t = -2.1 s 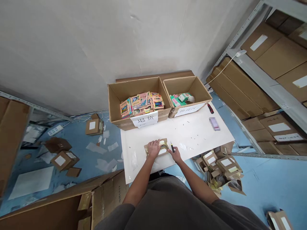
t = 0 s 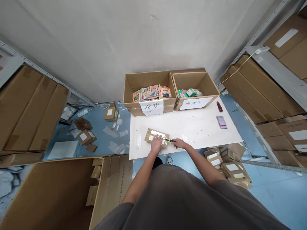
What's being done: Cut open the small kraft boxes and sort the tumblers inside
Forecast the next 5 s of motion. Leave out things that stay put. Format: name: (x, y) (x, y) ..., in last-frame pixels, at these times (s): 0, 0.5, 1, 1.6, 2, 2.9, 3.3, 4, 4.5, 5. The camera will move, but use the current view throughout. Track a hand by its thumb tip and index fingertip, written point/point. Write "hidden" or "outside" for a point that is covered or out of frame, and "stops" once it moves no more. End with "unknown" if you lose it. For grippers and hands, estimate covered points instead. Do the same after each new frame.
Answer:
small kraft box with white padding: (157, 137) (157, 137) (157, 138) (157, 139) (157, 139) (155, 137) (151, 133) stops
yellow and black utility knife: (170, 141) (171, 142) (175, 143) (171, 142) (182, 139) (188, 137) stops
left hand: (161, 147)/(164, 139) (161, 147)/(163, 139) (163, 142)/(161, 130) (163, 138)/(162, 132) (162, 137)/(160, 132) (157, 135)/(155, 130) (144, 137)/(144, 134) (146, 135)/(146, 132) (149, 147)/(147, 139) (144, 145)/(144, 146)
right hand: (170, 143)/(173, 145) (169, 141)/(176, 144) (176, 141)/(177, 147) (171, 144)/(172, 142) (182, 140)/(182, 140) (163, 138)/(167, 135) (154, 123)/(158, 120) (159, 134)/(161, 134) (160, 134)/(163, 133) (152, 131)/(147, 124)

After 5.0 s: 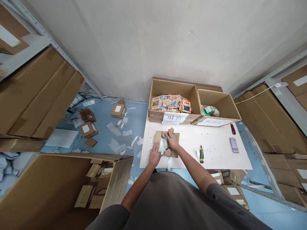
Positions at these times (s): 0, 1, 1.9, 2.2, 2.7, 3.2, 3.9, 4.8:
small kraft box with white padding: (166, 144) (161, 145) (159, 144) (158, 144) (162, 144) stops
green and pink tumbler carton: (163, 145) hidden (158, 144) (173, 137) (186, 149) (186, 146) (190, 145) (189, 146)
left hand: (160, 155)/(160, 156) (155, 157)/(156, 157) (155, 157)/(156, 153) (152, 156)/(154, 154) (159, 159)/(160, 151) (187, 154)/(185, 151) (182, 144)/(180, 140) (189, 149)/(185, 137)

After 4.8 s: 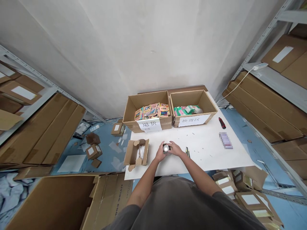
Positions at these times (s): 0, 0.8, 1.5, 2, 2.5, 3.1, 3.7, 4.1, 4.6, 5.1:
pale mint tumbler: (166, 148) (169, 136) (169, 126) (171, 127) (171, 128) (172, 130) (173, 128) (171, 129) (169, 133) (162, 141)
left hand: (169, 153)/(164, 141) (170, 155)/(162, 138) (172, 143)/(161, 125) (175, 146)/(165, 127) (176, 148)/(163, 127) (176, 149)/(165, 129) (177, 147)/(167, 129) (176, 147)/(164, 128) (169, 146)/(162, 130) (164, 137)/(158, 126)
right hand: (169, 151)/(166, 144) (171, 136)/(168, 126) (168, 134)/(175, 114) (169, 137)/(176, 114) (168, 141)/(176, 115) (169, 142)/(176, 119) (171, 140)/(179, 116) (169, 139)/(177, 116) (168, 140)/(175, 120) (168, 149)/(167, 135)

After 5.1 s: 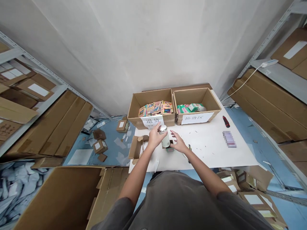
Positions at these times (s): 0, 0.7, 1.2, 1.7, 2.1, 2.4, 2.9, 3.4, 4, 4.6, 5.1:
green and pink tumbler carton: (170, 147) (170, 146) (168, 148) (166, 150) (167, 149) (167, 149) (168, 148) (165, 139) (173, 105) (187, 107) (188, 105)
pale mint tumbler: (165, 137) (166, 140) (167, 145) (166, 148) hidden hidden hidden hidden hidden hidden hidden
left hand: (167, 132)/(161, 122) (169, 141)/(164, 134) (169, 148)/(164, 138) (161, 145)/(160, 144) (162, 146)/(163, 147) (166, 149)/(164, 144) (166, 151)/(164, 142) (163, 145)/(159, 136) (173, 111)/(169, 102) (180, 104)/(177, 100) (138, 133)/(137, 127)
right hand: (170, 145)/(170, 131) (174, 143)/(175, 146) (172, 143)/(174, 147) (170, 149)/(170, 146) (171, 151)/(170, 145) (170, 155)/(171, 143) (167, 149)/(168, 141) (161, 143)/(162, 134) (173, 109)/(177, 99) (192, 103)/(194, 99) (148, 120)/(148, 114)

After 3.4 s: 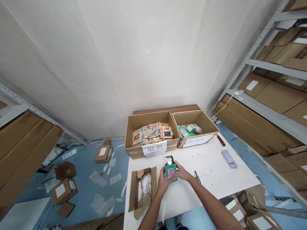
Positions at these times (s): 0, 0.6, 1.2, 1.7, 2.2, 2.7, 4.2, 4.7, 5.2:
small kraft box with white padding: (143, 190) (143, 190) (143, 190) (149, 187) (150, 191) (151, 191) outside outside hidden
green and pink tumbler carton: (170, 169) (177, 128) (187, 128) stops
left hand: (174, 179)/(166, 166) (184, 137)/(176, 126) (186, 128)/(181, 124) (143, 168)/(140, 160) (145, 214)/(142, 198) (146, 217)/(146, 213) outside outside (264, 212)/(262, 196)
right hand: (172, 177)/(170, 164) (185, 135)/(185, 123) (196, 126)/(196, 122) (158, 151)/(157, 143) (149, 198)/(150, 189) (156, 219)/(156, 203) outside outside (303, 220)/(298, 204)

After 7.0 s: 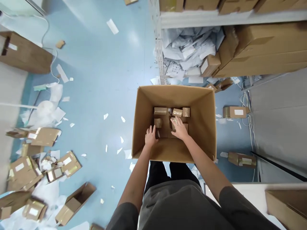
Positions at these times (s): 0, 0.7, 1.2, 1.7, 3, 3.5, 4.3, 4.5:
small taped kraft box: (158, 123) (157, 122) (159, 123) (160, 121) outside outside outside outside
left hand: (158, 139)/(155, 126) (157, 126)/(156, 118) (157, 126)/(158, 120) (157, 126)/(159, 116) outside outside outside outside
right hand: (172, 132)/(171, 120) (160, 127)/(159, 118) (160, 127)/(159, 120) (165, 126)/(159, 116) outside outside outside outside

